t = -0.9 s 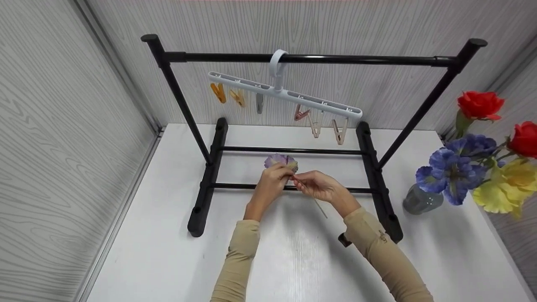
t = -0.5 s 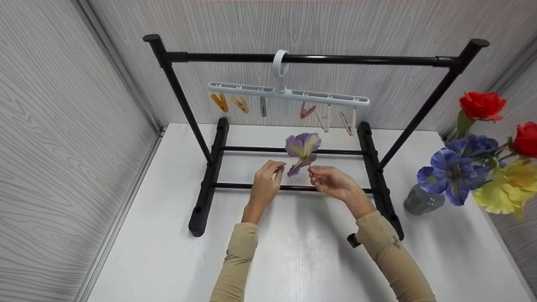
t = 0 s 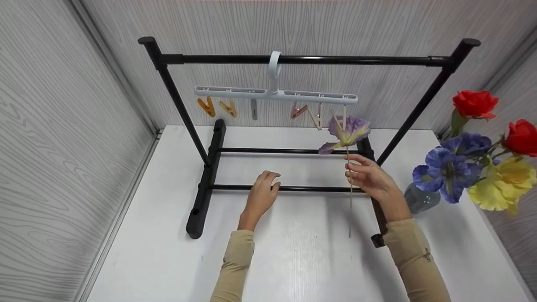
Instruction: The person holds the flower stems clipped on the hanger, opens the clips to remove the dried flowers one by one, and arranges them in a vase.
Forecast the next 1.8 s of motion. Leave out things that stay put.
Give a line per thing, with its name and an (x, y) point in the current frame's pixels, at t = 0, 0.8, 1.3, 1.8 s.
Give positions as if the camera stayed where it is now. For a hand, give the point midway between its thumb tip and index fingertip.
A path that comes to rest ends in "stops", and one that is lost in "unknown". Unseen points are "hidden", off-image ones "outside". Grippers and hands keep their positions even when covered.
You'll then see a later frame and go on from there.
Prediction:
purple and yellow iris flower: (348, 132) (472, 122) (525, 128) hidden
left hand: (277, 175) (274, 184) (274, 186) unknown
right hand: (343, 158) (434, 150) (500, 150) unknown

